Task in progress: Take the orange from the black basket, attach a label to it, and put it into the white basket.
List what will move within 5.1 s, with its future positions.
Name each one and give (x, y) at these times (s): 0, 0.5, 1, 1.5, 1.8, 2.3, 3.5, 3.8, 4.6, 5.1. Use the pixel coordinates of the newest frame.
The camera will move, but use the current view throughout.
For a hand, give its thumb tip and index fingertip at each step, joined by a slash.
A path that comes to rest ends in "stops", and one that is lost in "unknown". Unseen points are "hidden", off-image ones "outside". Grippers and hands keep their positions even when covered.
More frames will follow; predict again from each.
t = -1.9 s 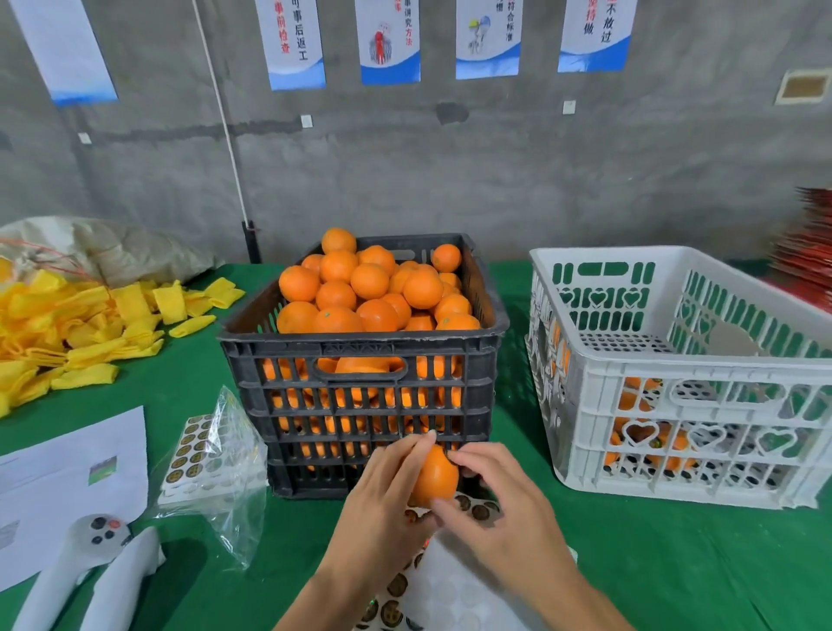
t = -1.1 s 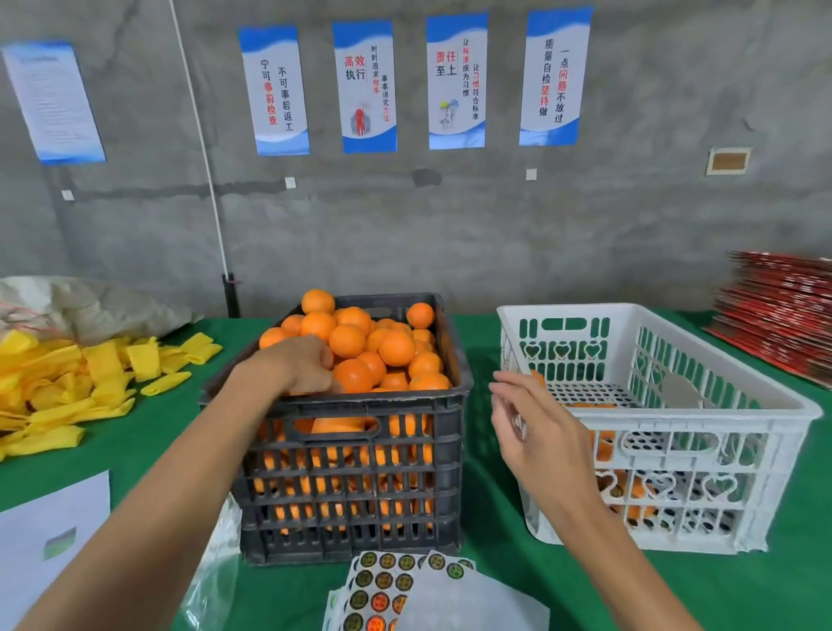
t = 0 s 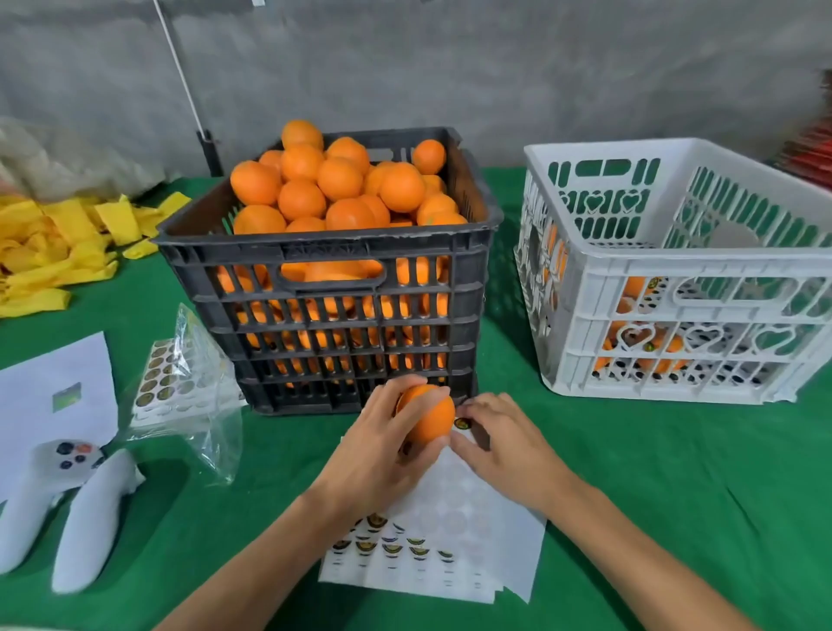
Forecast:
orange: (426, 412) (410, 417) (419, 421) (438, 327) (528, 175) (490, 263) stops
orange: (402, 187) (402, 187) (402, 187) (402, 187) (402, 187) (411, 187) (432, 405) (427, 404) (453, 316) (594, 134)
white label backing sheet: (468, 510) (472, 507) (471, 499) (505, 494) (505, 494) (505, 494) (467, 514) (471, 508) (484, 464) (484, 464)
left hand: (445, 438)/(446, 388) (432, 440)/(415, 381) (430, 450)/(433, 397) (469, 364)/(440, 279) (519, 223)/(528, 104) (407, 206)/(424, 162) (438, 433)/(449, 380) (436, 433)/(440, 378) (470, 347)/(459, 271) (572, 170)/(584, 75)
right hand: (446, 430)/(455, 420) (435, 416)/(442, 428) (461, 397)/(450, 408) (434, 352)/(458, 296) (510, 187)/(551, 140) (539, 245)/(538, 219) (470, 423)/(468, 417) (454, 438)/(457, 419) (496, 307)/(476, 288) (570, 147)/(625, 116)

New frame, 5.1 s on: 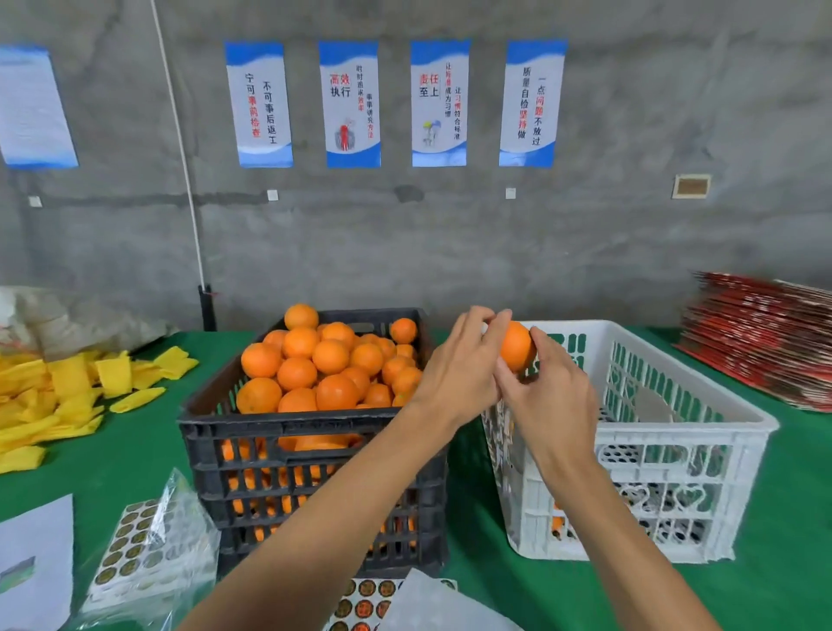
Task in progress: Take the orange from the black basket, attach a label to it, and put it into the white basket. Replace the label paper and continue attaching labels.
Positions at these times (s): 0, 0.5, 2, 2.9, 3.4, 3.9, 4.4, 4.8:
white label backing sheet: (439, 608) (439, 608) (439, 608) outside outside outside stops
sheet of round labels: (364, 605) (364, 605) (364, 605) outside outside outside outside outside
black plastic basket: (322, 449) (322, 449) (299, 442) stops
left hand: (503, 365)/(502, 307) (501, 373)/(493, 348) (404, 416)/(376, 402) outside/(338, 607) outside outside outside outside
right hand: (497, 354)/(531, 334) (523, 375)/(534, 365) (394, 453)/(418, 412) (386, 610)/(408, 585) (558, 566)/(549, 563) (458, 590)/(460, 550) (477, 578)/(483, 580) (477, 594)/(487, 563)

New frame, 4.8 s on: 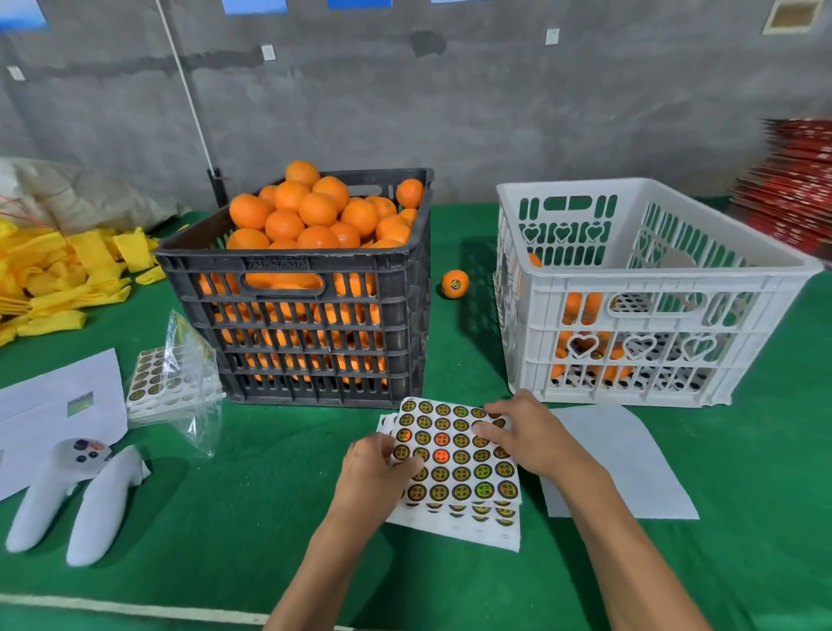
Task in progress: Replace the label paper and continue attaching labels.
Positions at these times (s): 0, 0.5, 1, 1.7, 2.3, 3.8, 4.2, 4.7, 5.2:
orange: hidden hidden hidden hidden hidden (375, 221) (382, 182) (398, 178) (402, 172)
sheet of round labels: (455, 453) (453, 451) (456, 456) (453, 458) (451, 456) (427, 408) stops
left hand: (419, 457)/(402, 461) (410, 456)/(399, 425) (407, 454)/(396, 421) (404, 454)/(394, 424) (401, 455)/(391, 425) (388, 245)/(392, 223) (407, 216)/(396, 171) (424, 217)/(410, 155) (425, 209)/(412, 149)
right hand: (473, 425)/(485, 405) (493, 417)/(481, 393) (489, 411)/(483, 407) (485, 427)/(482, 404) (485, 411)/(479, 408) (387, 202)/(392, 167) (393, 176)/(423, 125) (460, 181)/(457, 138) (422, 184)/(453, 154)

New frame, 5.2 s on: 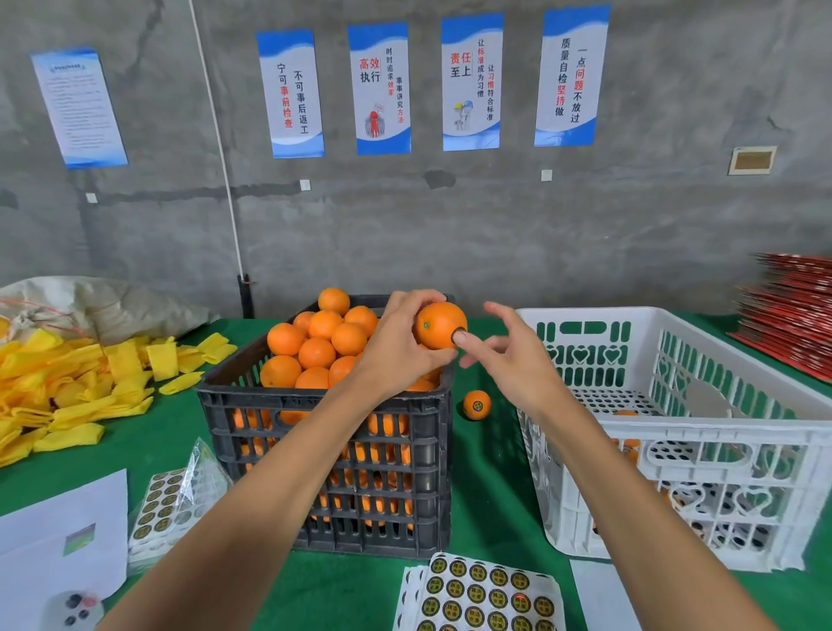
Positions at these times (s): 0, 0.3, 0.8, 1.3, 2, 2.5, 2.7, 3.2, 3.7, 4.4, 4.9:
orange: (441, 325) (477, 339) (592, 396) stops
orange: hidden hidden (409, 346) (374, 349) (401, 361) (401, 362) (403, 361) (401, 360) (401, 361) (399, 349) (421, 337)
sheet of round labels: (489, 599) (489, 599) (489, 599) (489, 599) outside outside outside outside outside (477, 604) (477, 604)
left hand: (457, 351)/(446, 299) (481, 366)/(475, 308) (426, 349)/(413, 330) (391, 359)/(378, 336) (426, 361)/(407, 339) (425, 362)/(407, 340) (426, 363)/(407, 340) (426, 361)/(407, 338) (426, 361)/(407, 338) (427, 344)/(411, 325) (419, 315)/(418, 305)
right hand: (457, 332)/(482, 301) (461, 343)/(473, 308) (548, 373)/(535, 365) (481, 472)/(470, 460) (449, 616)/(441, 576) (450, 626)/(443, 570) (449, 622)/(444, 565) (475, 627)/(468, 559) (480, 600)/(473, 576) (502, 458)/(490, 451) (434, 312)/(429, 307)

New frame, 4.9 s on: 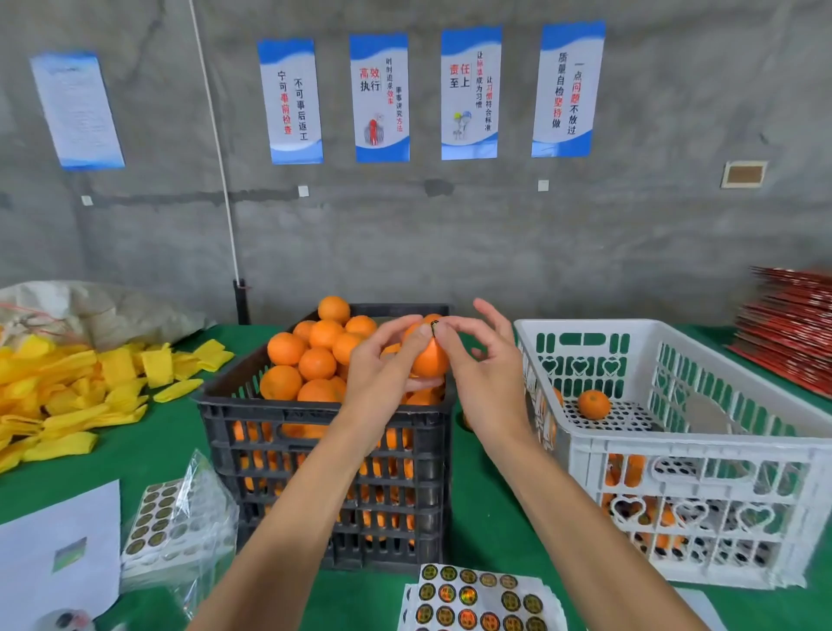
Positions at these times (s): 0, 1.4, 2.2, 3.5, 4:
orange: hidden (339, 377) (499, 533) (476, 560) (472, 558)
sheet of round labels: (481, 602) (481, 602) (481, 602) outside outside
left hand: (425, 329)/(423, 318) (360, 386)/(326, 357) (500, 556)/(484, 485) (483, 579)/(455, 517) (487, 581)/(457, 520)
right hand: (440, 326)/(436, 321) (527, 383)/(521, 370) (489, 562)/(497, 496) outside/(467, 601) (488, 618)/(477, 618)

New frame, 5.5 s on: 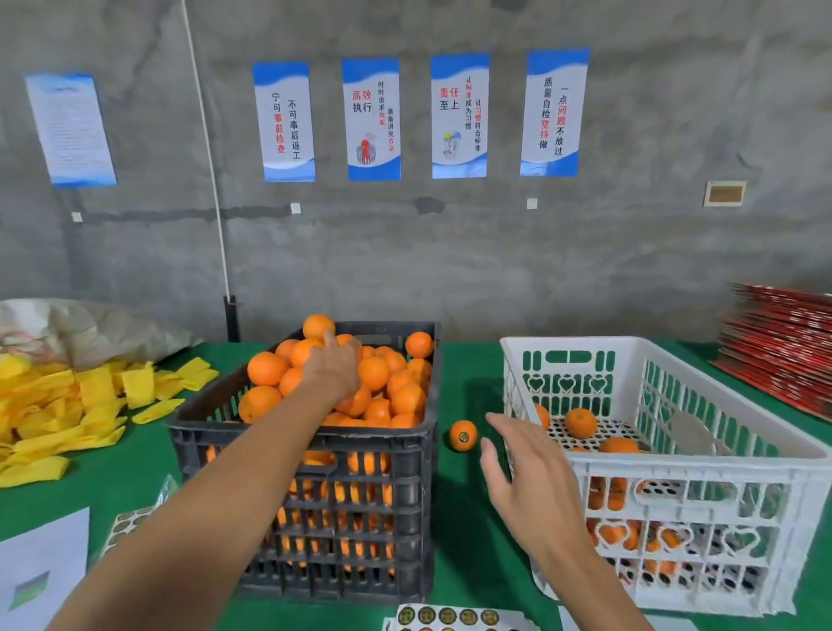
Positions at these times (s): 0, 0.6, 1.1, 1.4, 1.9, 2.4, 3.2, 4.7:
orange: (341, 360) (419, 364) (459, 616) (437, 605) (435, 604) (435, 607) (445, 596) hidden
sheet of round labels: (462, 618) (462, 618) (462, 618) outside outside outside stops
left hand: (348, 375)/(349, 348) (435, 384)/(423, 332) outside/(469, 579) outside/(438, 584) outside/(438, 588) outside/(436, 586) outside/(449, 568) (272, 396)/(274, 367)
right hand: (487, 451)/(488, 421) (463, 425)/(475, 385) (479, 580)/(458, 572) outside/(452, 610) outside/(454, 620) outside/(454, 621) (478, 571)/(473, 581) (461, 447)/(459, 431)

